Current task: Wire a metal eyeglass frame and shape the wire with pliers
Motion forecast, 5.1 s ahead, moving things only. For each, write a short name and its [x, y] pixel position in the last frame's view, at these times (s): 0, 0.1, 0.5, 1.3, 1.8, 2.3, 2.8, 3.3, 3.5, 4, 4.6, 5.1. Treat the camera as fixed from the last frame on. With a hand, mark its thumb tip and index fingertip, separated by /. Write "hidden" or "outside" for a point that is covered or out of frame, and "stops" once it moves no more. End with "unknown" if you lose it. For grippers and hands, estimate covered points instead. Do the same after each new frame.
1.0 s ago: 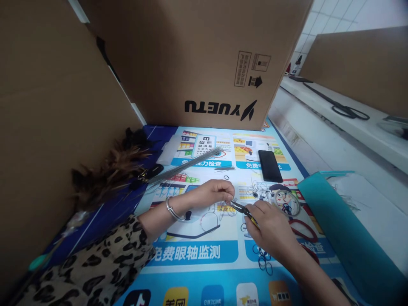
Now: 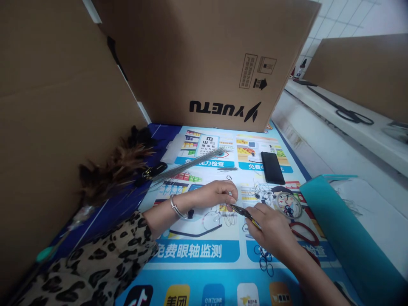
left hand: [236, 202]/[235, 204] [236, 202]/[236, 204] [237, 202]/[237, 203] [238, 203]/[238, 203] [235, 213]/[240, 201] [235, 204]/[236, 203] [235, 203]/[237, 204] stops
right hand: [250, 219]/[246, 209] [250, 219]/[246, 209] [252, 220]/[248, 211] [253, 220]/[250, 219] [253, 218]/[259, 226] [253, 217]/[259, 225] [252, 217]/[252, 224] [247, 216]/[244, 221] [245, 216]/[245, 223] [248, 218]/[246, 220] [248, 217]/[245, 206] [247, 216]/[246, 221]

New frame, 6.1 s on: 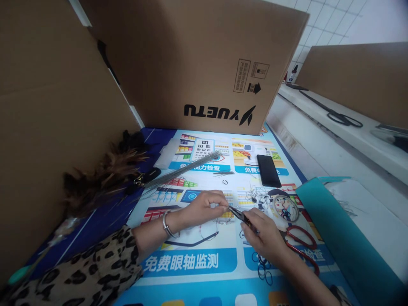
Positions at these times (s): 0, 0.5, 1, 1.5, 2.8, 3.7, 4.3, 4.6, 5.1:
yellow-handled needle-nose pliers: [243, 218] [243, 216] [243, 216] [244, 217] [251, 216] stops
thin metal wire frame: [220, 218] [218, 219] [218, 220] [218, 221] [215, 222] [229, 230] [231, 228] stops
left hand: [228, 208]/[230, 212] [228, 210]/[229, 214] [228, 210]/[229, 215] [228, 211]/[230, 214] [226, 211]/[226, 215] [233, 226]/[233, 229] [234, 224]/[233, 223] [234, 221]/[237, 222] [234, 220]/[234, 224]
right hand: [244, 225]/[241, 217] [245, 222]/[243, 211] [245, 223]/[242, 212] [245, 223]/[241, 213] [251, 221]/[248, 220] [242, 218]/[244, 224] stops

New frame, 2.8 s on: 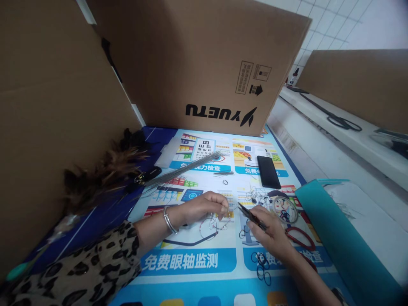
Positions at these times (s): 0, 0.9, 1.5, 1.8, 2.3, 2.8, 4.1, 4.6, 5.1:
yellow-handled needle-nose pliers: [251, 217] [250, 216] [250, 217] [252, 217] [250, 219] [254, 212] [225, 269] [249, 234] [248, 221]
thin metal wire frame: [215, 222] [229, 230] [232, 228] [233, 226] [233, 225] [231, 218] [231, 204] stops
left hand: [227, 211]/[227, 215] [233, 226]/[233, 229] [234, 224]/[233, 223] [234, 221]/[237, 222] [234, 221]/[235, 224] [229, 212]/[231, 213] [226, 207]/[229, 207] [227, 205]/[228, 206] [226, 203]/[227, 204]
right hand: [251, 222]/[248, 220] [242, 219]/[244, 225] [243, 216]/[242, 220] [245, 215]/[244, 217] [243, 216]/[242, 219] [253, 216]/[245, 208] [233, 268]/[227, 264] [247, 232]/[242, 230] [259, 218]/[243, 214]

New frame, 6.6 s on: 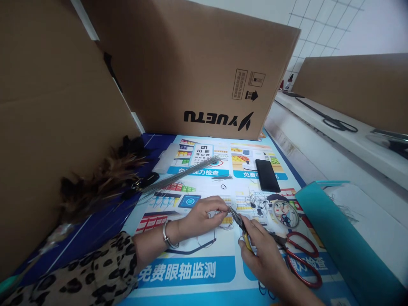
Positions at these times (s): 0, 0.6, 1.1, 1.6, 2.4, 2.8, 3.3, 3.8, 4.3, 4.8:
thin metal wire frame: [229, 212] [228, 218] [225, 226] [224, 227] [224, 228] [220, 226] [216, 227] stops
left hand: [225, 214]/[230, 212] [225, 212]/[228, 208] [227, 220]/[237, 213] [227, 223]/[238, 206] [225, 210]/[232, 203] [227, 206]/[227, 210] [226, 203]/[223, 208] [227, 206]/[223, 211] [227, 208]/[224, 213] [228, 209]/[224, 215]
right hand: [244, 241]/[239, 215] [243, 243]/[239, 241] [245, 244]/[233, 229] [246, 245]/[234, 222] [245, 239]/[237, 218] stops

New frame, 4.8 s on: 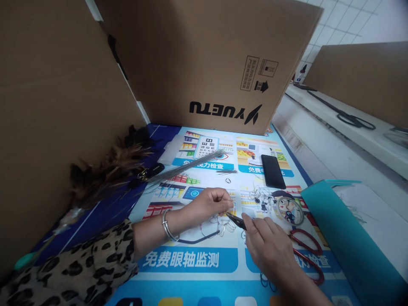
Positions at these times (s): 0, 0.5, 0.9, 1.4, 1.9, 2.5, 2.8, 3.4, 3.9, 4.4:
left hand: [234, 204]/[229, 209] [234, 204]/[229, 209] [233, 205]/[228, 210] [233, 207]/[228, 211] [232, 205]/[228, 209] [232, 205]/[227, 210] [233, 205]/[227, 211] [233, 206]/[230, 211] [234, 210]/[231, 215] [227, 196]/[224, 200]

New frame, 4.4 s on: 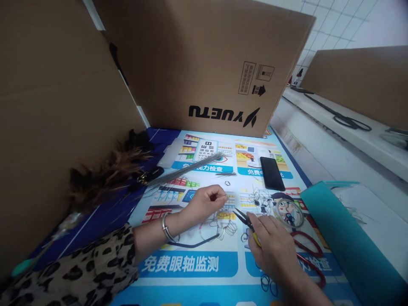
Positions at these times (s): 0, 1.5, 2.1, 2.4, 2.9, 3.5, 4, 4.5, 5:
yellow-handled needle-nose pliers: [249, 223] [243, 225] [244, 225] [244, 225] [242, 227] [241, 228] [242, 233] [244, 235] [246, 233]
left hand: [226, 198]/[223, 203] [232, 203]/[228, 210] [231, 203]/[227, 210] [231, 204]/[230, 211] [231, 207]/[229, 216] [231, 208]/[229, 215] [232, 214]/[231, 219] [232, 215]/[232, 221] [233, 211]/[232, 216]
right hand: [252, 231]/[248, 213] [251, 233]/[244, 215] [253, 232]/[244, 216] [253, 233]/[245, 216] [253, 234]/[243, 219] [250, 235]/[242, 220] [247, 241]/[240, 227] [245, 251]/[240, 250] [248, 246]/[245, 242]

